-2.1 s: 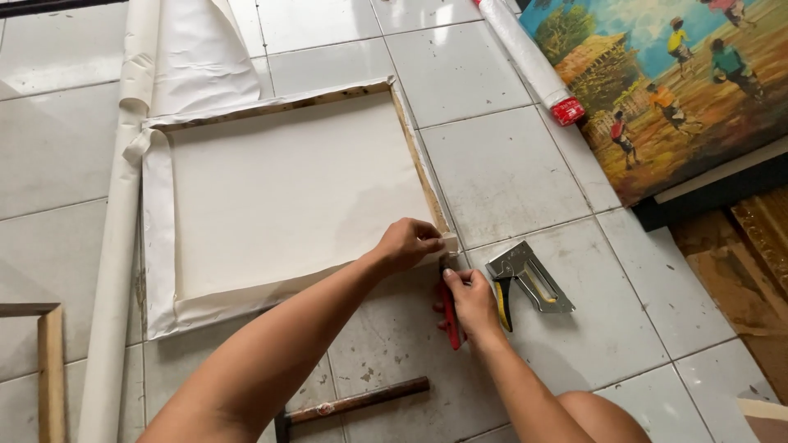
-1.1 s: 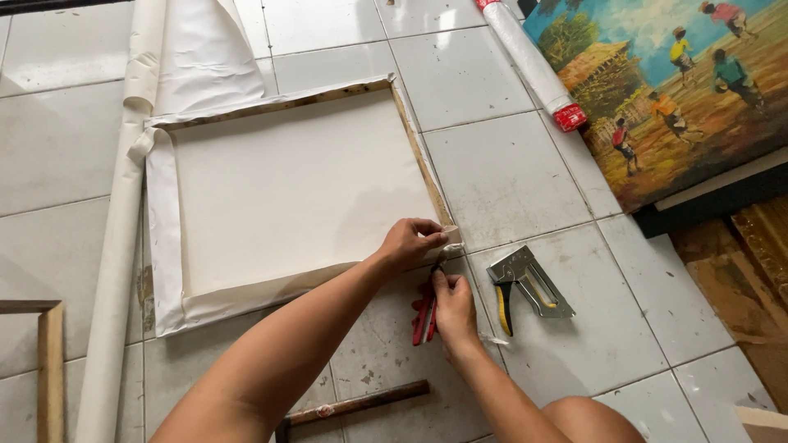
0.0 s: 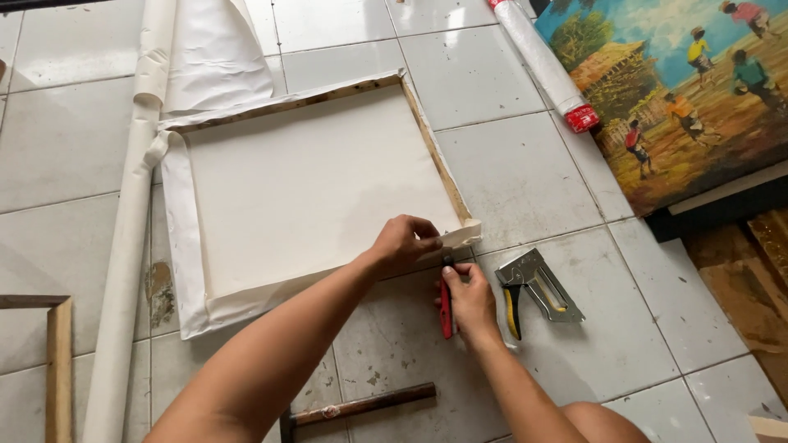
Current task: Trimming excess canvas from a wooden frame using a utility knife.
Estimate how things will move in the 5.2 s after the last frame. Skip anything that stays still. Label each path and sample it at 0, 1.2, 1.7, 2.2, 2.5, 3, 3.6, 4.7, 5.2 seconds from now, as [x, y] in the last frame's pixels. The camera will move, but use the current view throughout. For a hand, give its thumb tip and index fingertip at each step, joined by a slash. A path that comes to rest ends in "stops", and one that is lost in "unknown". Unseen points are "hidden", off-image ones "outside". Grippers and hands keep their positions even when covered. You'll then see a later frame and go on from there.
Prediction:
canvas on wooden frame: [315, 194] [329, 190] [337, 187] [346, 184] [344, 182] [343, 183] [362, 174] [372, 151] [375, 150]
red utility knife: [446, 299] [447, 293] [433, 301] [453, 283] [443, 291] [424, 303] [425, 298] [415, 312] [414, 315]
left hand: [441, 242]/[440, 242] [436, 240]/[435, 236] [445, 233]/[439, 226] [443, 227]/[445, 225] [436, 226]/[440, 224] [437, 223]/[436, 222] [437, 228]/[436, 227] [409, 230]/[409, 228] [406, 229]/[397, 229]
right hand: [447, 269]/[449, 269] [443, 274]/[448, 259] [427, 281]/[432, 267] [452, 266]/[456, 251] [442, 276]/[445, 260] [418, 288]/[422, 270] [415, 288]/[416, 272] [408, 307]/[409, 287] [409, 311]/[408, 290]

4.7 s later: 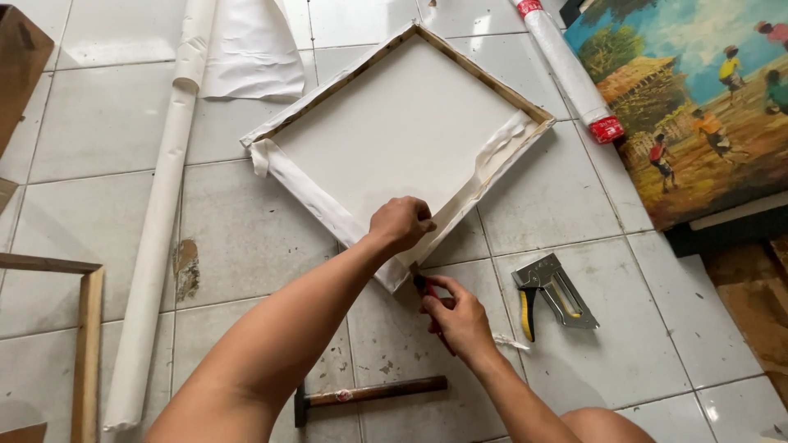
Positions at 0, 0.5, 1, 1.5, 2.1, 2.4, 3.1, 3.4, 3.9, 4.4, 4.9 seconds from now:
canvas on wooden frame: [399, 145] [402, 145] [403, 150] [405, 147] [404, 149] [405, 145] [401, 145] [369, 137] stops
red utility knife: [431, 305] [430, 307] [425, 320] [422, 313] [418, 317] [418, 326] [430, 329] [467, 308] [475, 308] [473, 312] [461, 302]
left hand: [430, 225]/[429, 223] [427, 223]/[418, 224] [399, 259]/[390, 262] [405, 256]/[394, 260] [407, 258]/[396, 263] [407, 253]/[397, 259] [377, 266]/[378, 244] [414, 259]/[406, 238] [463, 247]/[456, 243] stops
right hand: [425, 299]/[427, 280] [426, 303]/[425, 283] [419, 308]/[421, 288] [417, 295]/[418, 286] [414, 299]/[416, 288] [412, 310]/[415, 296] [421, 314]/[424, 297] [461, 293]/[464, 275] [475, 293]/[478, 277] [472, 297]/[476, 280] [458, 287]/[464, 271]

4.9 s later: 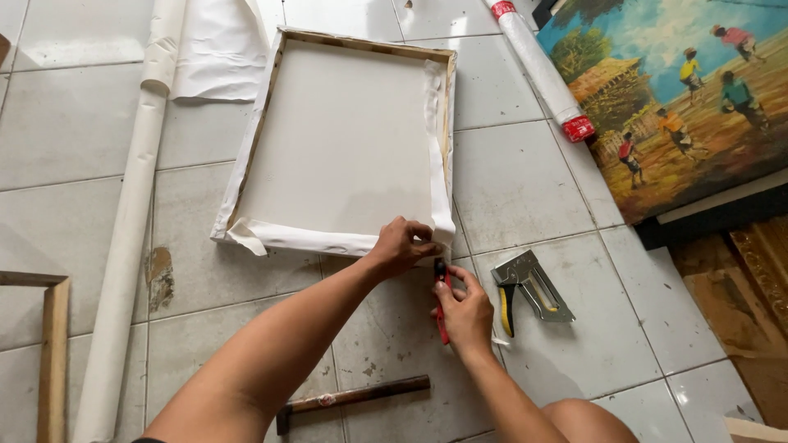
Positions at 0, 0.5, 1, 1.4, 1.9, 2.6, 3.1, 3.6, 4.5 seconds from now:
canvas on wooden frame: [345, 140] [344, 143] [363, 149] [363, 148] [364, 146] [372, 145] [389, 147] [392, 143] [405, 141]
red utility knife: [442, 300] [438, 309] [473, 298] [460, 296] [449, 303] [443, 294] [433, 300] [437, 293] [432, 293]
left hand: [439, 247]/[434, 246] [402, 268]/[401, 247] [462, 246]/[454, 238] [469, 240]/[463, 240] [429, 244]/[424, 238] [447, 236]/[440, 232] [464, 234]/[463, 234] [444, 235]/[437, 233] [359, 283]/[396, 232]
right hand: [438, 286]/[444, 269] [436, 295]/[442, 277] [472, 282]/[479, 268] [459, 280]/[466, 267] [446, 284]/[450, 274] [442, 276]/[450, 261] [429, 279]/[434, 267] [435, 277]/[443, 261] [428, 279]/[433, 262]

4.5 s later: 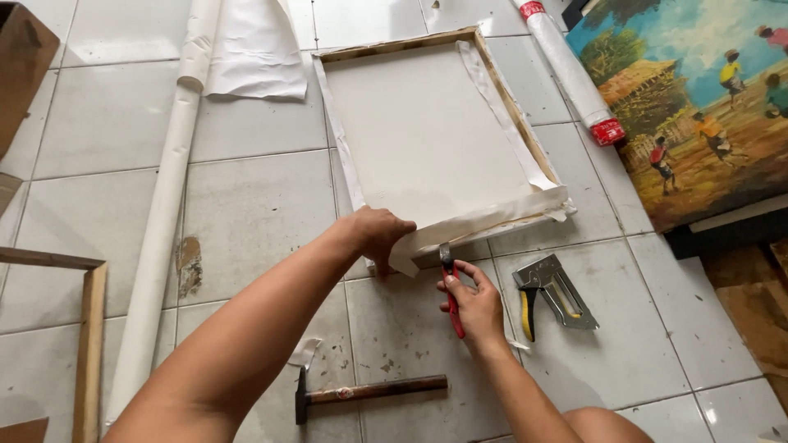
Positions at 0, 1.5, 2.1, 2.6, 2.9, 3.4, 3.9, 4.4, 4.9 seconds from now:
canvas on wooden frame: [430, 140] [426, 139] [392, 132] [366, 141] stops
red utility knife: [452, 293] [390, 313] [446, 299] [481, 307] [484, 311] [485, 310] [477, 305] [461, 314] [453, 302]
left hand: [378, 279]/[417, 231] [411, 241]/[396, 240] [396, 260]/[387, 225] [460, 265]/[445, 254] [456, 262]/[463, 239] [464, 251]/[458, 248] stops
right hand: [448, 279]/[454, 262] [387, 297]/[393, 284] [442, 280]/[449, 264] [476, 294]/[478, 278] [479, 295]/[481, 278] [480, 298]/[483, 281] [475, 289]/[474, 281] [462, 294]/[464, 292] [453, 283]/[456, 279]

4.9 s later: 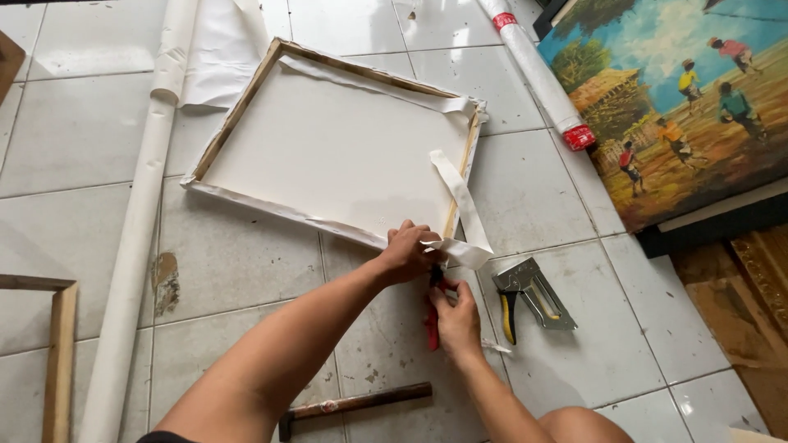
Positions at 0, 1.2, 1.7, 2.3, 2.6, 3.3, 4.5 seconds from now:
canvas on wooden frame: [345, 153] [329, 177] [325, 177] [310, 172] stops
red utility knife: [433, 308] [469, 295] [451, 298] [442, 302] [455, 293] [453, 306] [465, 306]
left hand: [441, 257]/[439, 256] [474, 246]/[474, 246] [475, 250]/[474, 247] [492, 226]/[484, 230] [448, 249]/[441, 249] [445, 248]/[445, 248] [449, 253]/[442, 258]
right hand: [434, 288]/[437, 285] [462, 279]/[470, 274] [449, 278]/[456, 280] [440, 281]/[444, 273] [452, 274]/[462, 266] [447, 286]/[459, 271] [461, 289]/[470, 282]

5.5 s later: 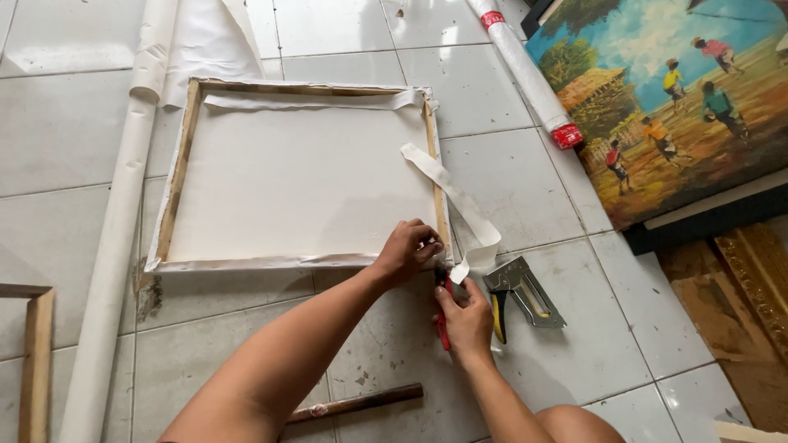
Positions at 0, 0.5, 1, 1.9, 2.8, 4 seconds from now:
canvas on wooden frame: [303, 172] [308, 173] [309, 172] [331, 182] [343, 185] [374, 180]
red utility knife: [442, 308] [449, 305] [417, 311] [423, 306] [436, 292] [406, 315]
right hand: [438, 287]/[442, 284] [439, 285]/[452, 273] [413, 292]/[416, 278] [418, 289]/[424, 272] [433, 278]/[440, 260] [398, 298]/[403, 281]

